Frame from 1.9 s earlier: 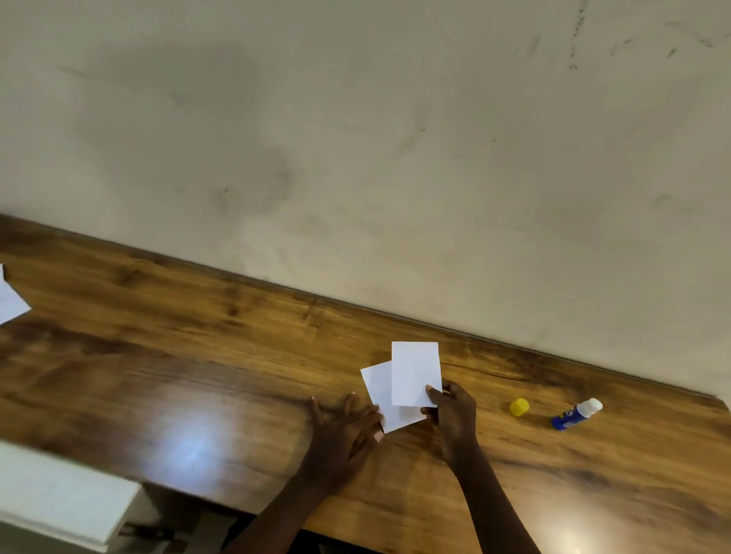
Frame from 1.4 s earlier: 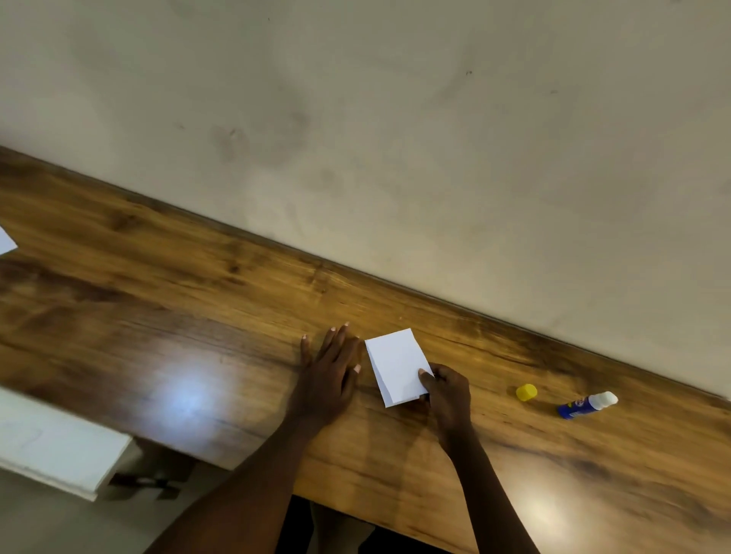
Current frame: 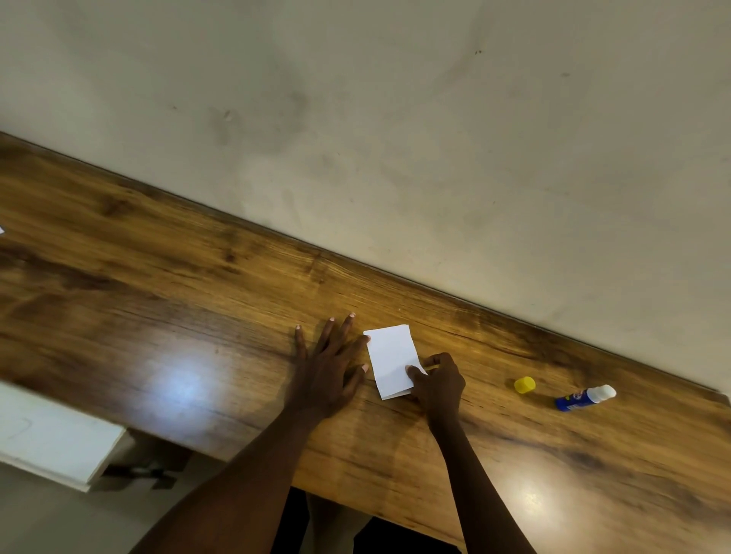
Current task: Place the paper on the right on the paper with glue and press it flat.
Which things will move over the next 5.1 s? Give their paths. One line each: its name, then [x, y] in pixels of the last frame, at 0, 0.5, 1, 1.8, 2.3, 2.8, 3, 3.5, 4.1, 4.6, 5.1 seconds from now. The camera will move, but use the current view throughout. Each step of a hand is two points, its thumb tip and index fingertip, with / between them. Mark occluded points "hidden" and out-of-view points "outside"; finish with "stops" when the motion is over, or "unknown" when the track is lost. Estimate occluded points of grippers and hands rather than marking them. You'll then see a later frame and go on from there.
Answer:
white paper sheet: [394, 360] [395, 362] [392, 362] [382, 371] [381, 371] [391, 364] [391, 364] [389, 362] [389, 364] [382, 373] [381, 373]
left hand: [363, 362]/[364, 331] [365, 364]/[364, 333] [363, 363]/[363, 334] [369, 367]/[363, 334] [371, 366]/[362, 335] [371, 372]/[360, 344] [373, 372]/[360, 346] [356, 358]/[361, 340] stops
right hand: [409, 365]/[424, 361] [411, 370]/[425, 353] [406, 346]/[404, 324] [405, 370]/[411, 344] [389, 433]/[399, 414] [407, 406]/[416, 390] [377, 430]/[386, 408] [373, 389]/[372, 376] [401, 347]/[400, 324] [412, 403]/[415, 380] [393, 427]/[398, 413]

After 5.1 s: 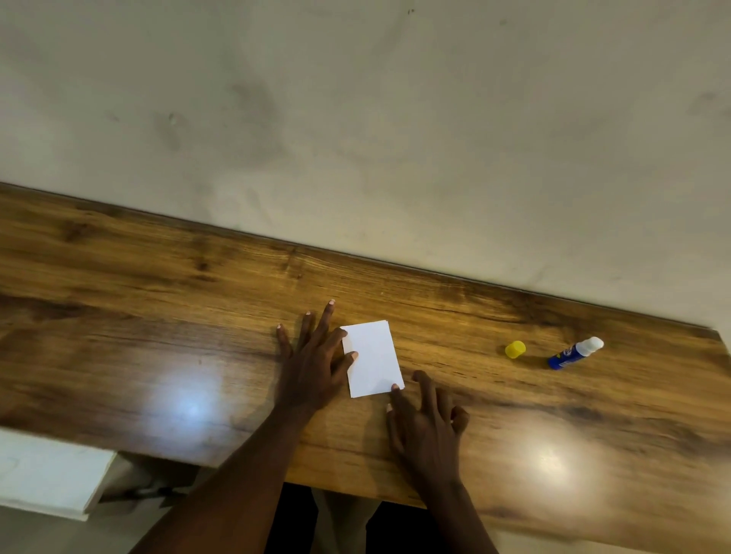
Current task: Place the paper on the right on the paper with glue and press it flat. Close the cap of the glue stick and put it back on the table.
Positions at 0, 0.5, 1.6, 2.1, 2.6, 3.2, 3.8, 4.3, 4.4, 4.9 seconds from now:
white paper sheet: [372, 359] [378, 319] [381, 311] stops
blue glue stick: [574, 353] [574, 353] [574, 353] [567, 352] [546, 306] outside outside outside outside outside
yellow glue stick cap: [515, 350] [515, 350] [515, 350] [513, 344] [483, 287] outside hidden hidden hidden outside
left hand: [355, 351]/[345, 329] [365, 357]/[349, 313] [487, 353]/[464, 302] [515, 349]/[514, 325] [484, 287]/[481, 273] outside outside outside outside outside
right hand: [387, 410]/[393, 395] [371, 366]/[385, 371] [565, 377]/[581, 369] [555, 359]/[569, 345] [531, 302]/[536, 296] outside/[524, 11] outside outside outside outside

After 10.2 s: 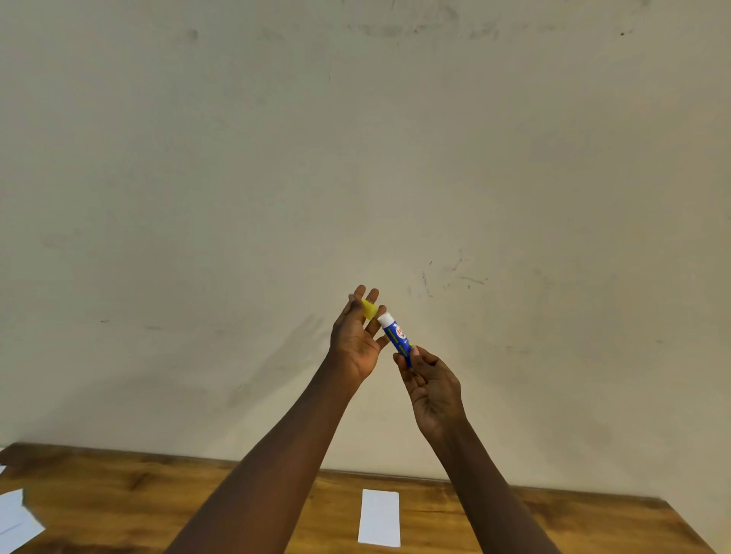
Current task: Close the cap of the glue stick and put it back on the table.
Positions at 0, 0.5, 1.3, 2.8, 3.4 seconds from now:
blue glue stick: [397, 338] [398, 334] [395, 333] [454, 500] [458, 504]
yellow glue stick cap: [368, 308] [386, 313] [385, 314] [457, 483] [463, 489]
left hand: [362, 297]/[367, 288] [382, 298]/[390, 289] [384, 299]/[389, 286] [353, 498]/[341, 471] [352, 516]/[341, 486]
right hand: [410, 352]/[412, 346] [409, 350]/[412, 345] [403, 350]/[409, 345] [446, 498]/[454, 500] [456, 523]/[461, 508]

